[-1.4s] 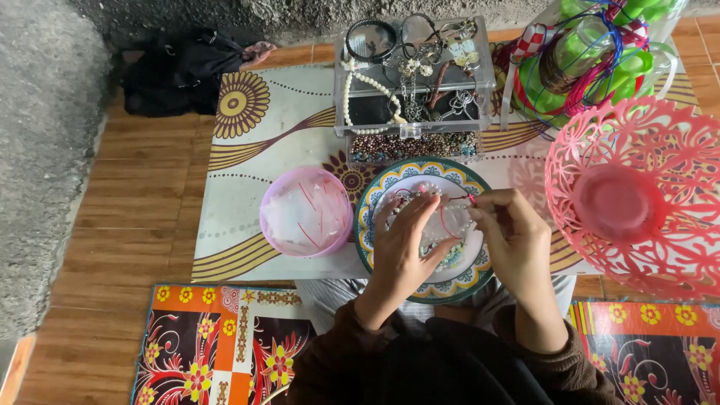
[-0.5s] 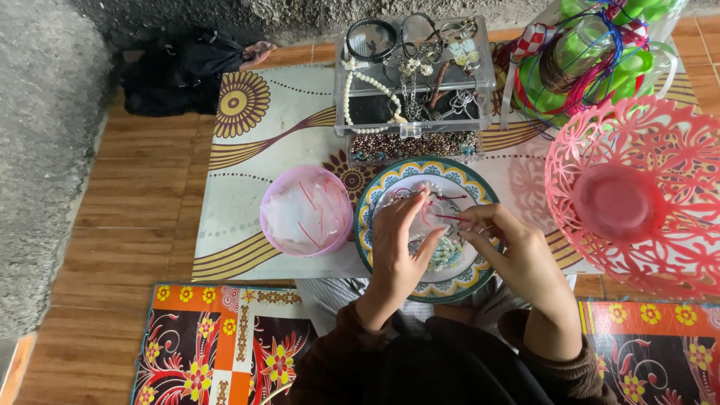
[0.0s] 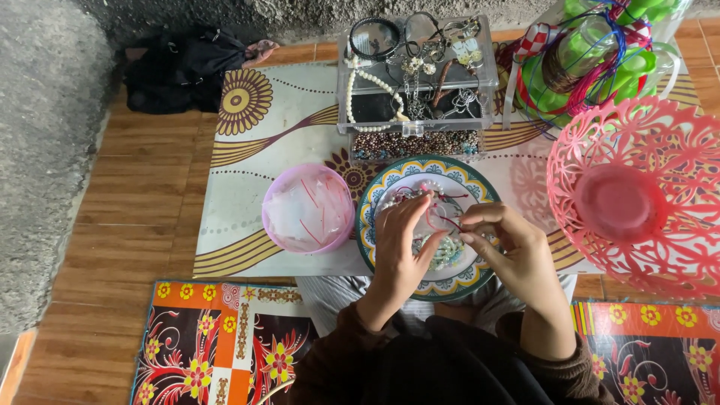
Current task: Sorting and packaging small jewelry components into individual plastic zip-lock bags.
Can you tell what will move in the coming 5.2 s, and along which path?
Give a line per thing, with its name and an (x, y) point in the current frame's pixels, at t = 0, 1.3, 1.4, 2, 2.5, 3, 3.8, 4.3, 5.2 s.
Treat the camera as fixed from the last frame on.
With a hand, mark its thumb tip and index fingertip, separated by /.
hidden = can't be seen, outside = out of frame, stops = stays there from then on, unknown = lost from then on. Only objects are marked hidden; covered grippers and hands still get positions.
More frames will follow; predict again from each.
small clear zip-lock bag: (428, 220) (432, 226) (437, 230) (440, 227) (437, 231) (435, 231) (437, 242) stops
left hand: (450, 231)/(429, 196) (453, 239)/(439, 200) (454, 241)/(440, 201) (454, 239)/(437, 195) (451, 242)/(438, 196) (440, 245)/(431, 199) (433, 228)/(427, 232) (428, 229)/(420, 233) (432, 228)/(426, 231)
right hand: (461, 236)/(461, 220) (470, 238)/(464, 207) (456, 242)/(451, 211) (481, 239)/(468, 212) (483, 263)/(456, 215) (481, 261)/(455, 209) (449, 224)/(449, 227) (448, 222)/(448, 229) (442, 226)/(443, 227)

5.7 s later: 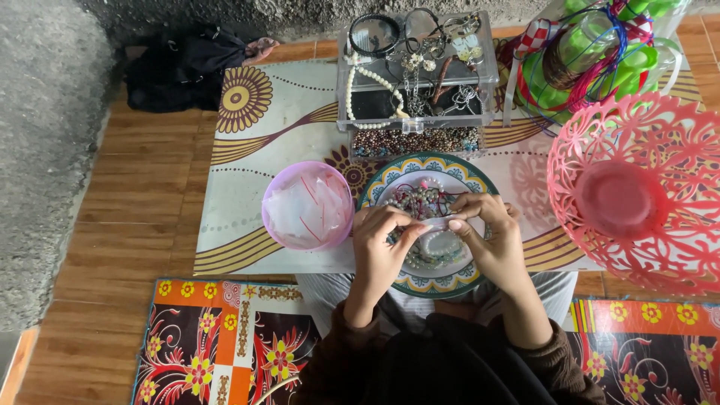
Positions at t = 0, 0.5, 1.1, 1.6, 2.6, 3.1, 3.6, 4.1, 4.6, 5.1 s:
small clear zip-lock bag: (436, 236) (437, 233) (438, 235) (438, 234) (496, 241) (625, 201) (604, 223) (598, 234) stops
white pearl bracelet: hidden hidden hidden hidden hidden (623, 199) (604, 221) (598, 232) stops
bunch of beaded bracelets: (421, 204) (421, 204) (421, 204) (421, 204) (421, 204) (421, 204) (421, 204) (421, 204) (421, 204) (415, 222)
left hand: (430, 225)/(420, 229) (441, 225)/(437, 222) (440, 227)/(435, 230) (434, 228)/(430, 226) (482, 242)/(478, 244) (624, 240)/(637, 219) (608, 252)/(609, 235) (437, 238)/(446, 221) (383, 249)/(393, 242) (415, 237)/(420, 229)
right hand: (447, 222)/(451, 223) (449, 221)/(444, 220) (444, 222)/(443, 223) (449, 222)/(446, 223) (505, 251)/(504, 248) (649, 242)/(652, 228) (634, 249)/(624, 241) (528, 240)/(528, 229) (435, 227)/(431, 214) (445, 229)/(444, 215)

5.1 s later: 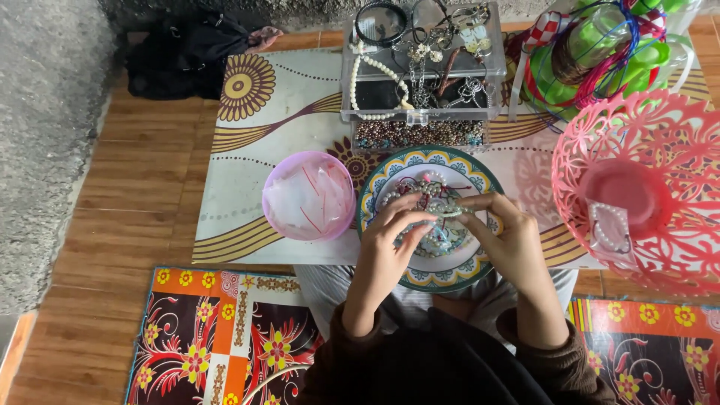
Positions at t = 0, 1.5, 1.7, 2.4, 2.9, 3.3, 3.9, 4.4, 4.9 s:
bunch of beaded bracelets: (430, 209) (427, 206) (425, 205) (382, 195) (404, 205) (376, 191) (379, 194) (411, 204) (395, 206)
left hand: (429, 225)/(434, 217) (399, 202)/(409, 181) (443, 221)/(421, 169) (382, 195)/(375, 167) (418, 208)/(399, 167) (390, 197)/(382, 171) (380, 198)/(381, 186) (410, 213)/(414, 191) (427, 211)/(401, 164)
right hand: (458, 219)/(458, 204) (470, 199)/(455, 185) (463, 205)/(447, 187) (420, 216)/(425, 203) (413, 193)/(416, 179) (393, 225)/(404, 193) (427, 197)/(423, 186) (454, 191)/(448, 173) (429, 200)/(411, 186)

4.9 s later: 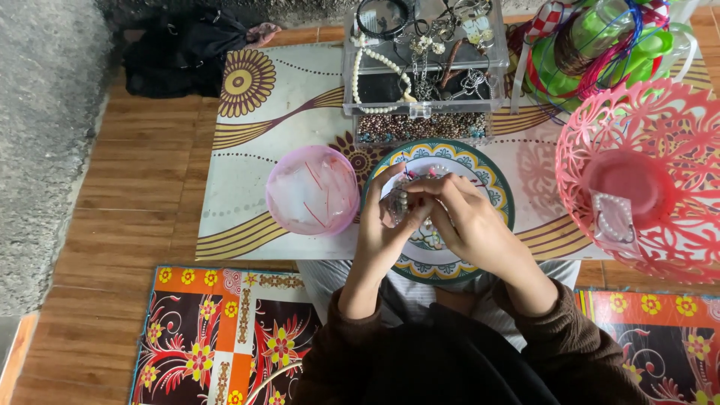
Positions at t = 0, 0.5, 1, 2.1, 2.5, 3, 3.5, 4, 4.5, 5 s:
bunch of beaded bracelets: (397, 204) (393, 197) (392, 195) (405, 197) (394, 203) (400, 199) (412, 204) (405, 208) (399, 204) (400, 198)
left hand: (430, 209)/(403, 161) (399, 198)/(382, 163) (398, 198)/(384, 167) (418, 199)/(385, 157) (389, 192)/(368, 163) (393, 200)/(388, 170) (444, 222)/(420, 169) (409, 204)/(391, 169) (408, 202)/(395, 174) (408, 202)/(399, 174)
right hand: (432, 197)/(413, 184) (429, 203)/(432, 180) (439, 196)/(436, 174) (450, 212)/(440, 191) (457, 229)/(463, 213) (459, 216)/(464, 209) (443, 209)/(441, 197) (465, 197)/(468, 187) (454, 187)/(456, 179) (460, 188)/(462, 184)

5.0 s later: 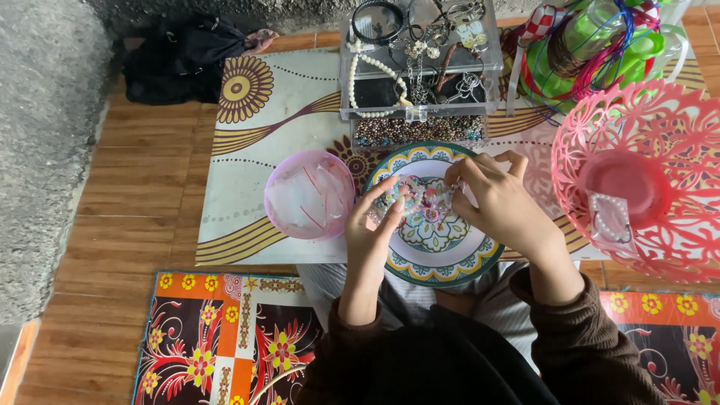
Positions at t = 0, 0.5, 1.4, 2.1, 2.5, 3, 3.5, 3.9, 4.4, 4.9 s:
bunch of beaded bracelets: (397, 199) (407, 207) (388, 189) (399, 194) (427, 217) (429, 221) (422, 233) stops
left hand: (405, 204)/(396, 175) (444, 225)/(414, 172) (398, 197)/(374, 164) (405, 203)/(391, 169) (435, 232)/(438, 193) (437, 271)/(447, 242) (434, 251)/(433, 214) (441, 252)/(433, 210) (373, 245)/(372, 226) (338, 226)/(330, 217)
right hand: (457, 189)/(459, 185) (427, 215)/(422, 205) (404, 223)/(412, 214) (415, 220)/(419, 214) (448, 183)/(453, 182) (470, 204)/(473, 197) (453, 232)/(465, 226) (459, 226)/(465, 217) (427, 225)/(425, 209) (357, 225)/(345, 206)

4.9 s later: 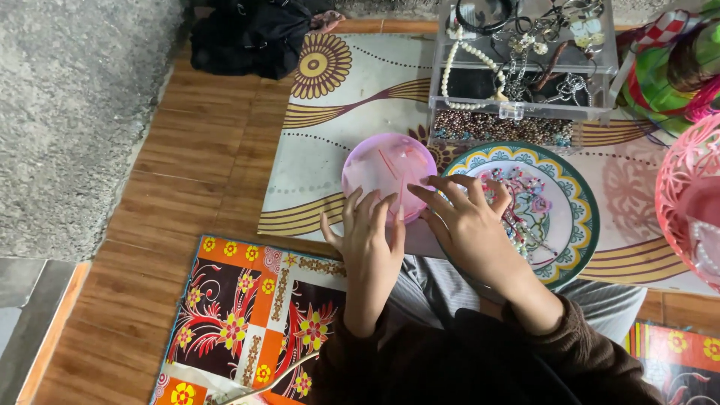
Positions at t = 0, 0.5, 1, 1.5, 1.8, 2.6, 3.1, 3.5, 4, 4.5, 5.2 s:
small clear zip-lock bag: (403, 180) (468, 165) (536, 201) (529, 224) (520, 226) (474, 190) (457, 199) (464, 195) (476, 194) (496, 202) (530, 243)
red cord bead bracelet: hidden hidden hidden hidden hidden hidden hidden hidden (536, 192) (551, 193) (577, 209)
left hand: (403, 209)/(396, 199) (443, 209)/(427, 181) (566, 250)/(528, 180) (513, 238)/(489, 172) (494, 239)/(483, 170) (444, 199)/(469, 187) (432, 194)/(454, 179) (424, 192)/(441, 174) (455, 182)/(455, 155) (493, 202)/(507, 163) (513, 243)/(540, 223)
right hand: (424, 210)/(415, 189) (499, 198)/(492, 163) (571, 245)/(559, 205) (558, 233)/(559, 205) (555, 224)/(553, 203) (579, 221)/(585, 205) (558, 212)/(563, 198) (520, 214)/(521, 206) (553, 200)/(544, 174) (570, 197)/(567, 192) (588, 211)/(585, 197)

